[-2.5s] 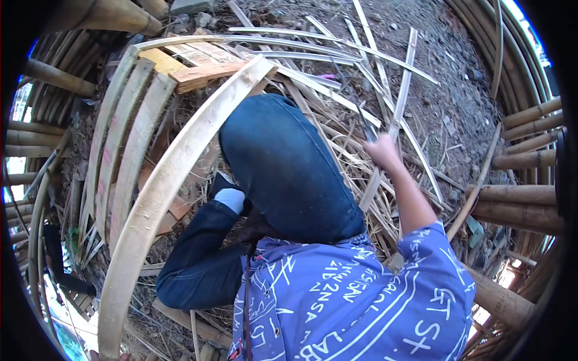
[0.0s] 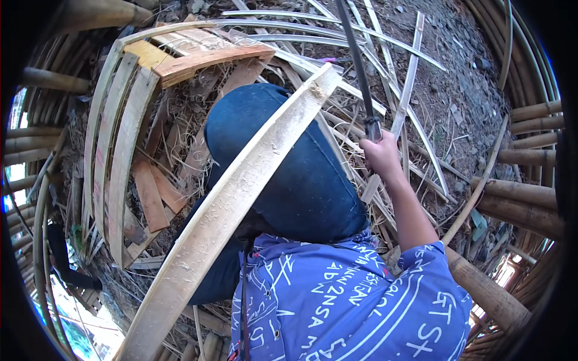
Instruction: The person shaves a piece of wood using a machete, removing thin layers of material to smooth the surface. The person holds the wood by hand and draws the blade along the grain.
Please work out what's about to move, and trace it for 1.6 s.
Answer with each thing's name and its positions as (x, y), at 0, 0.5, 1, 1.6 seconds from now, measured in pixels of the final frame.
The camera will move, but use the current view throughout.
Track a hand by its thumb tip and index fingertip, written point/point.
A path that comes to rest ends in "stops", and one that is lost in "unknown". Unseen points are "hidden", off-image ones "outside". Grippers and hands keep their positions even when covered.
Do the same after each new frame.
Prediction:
long pale split bamboo slat: hidden hidden (243, 224) (238, 192)
dark-bladed machete: (359, 68) (327, 71) (359, 87) (364, 62)
right hand: (363, 140)/(368, 145) (354, 144)/(363, 144) (367, 140)/(370, 144) (361, 154)/(368, 145)

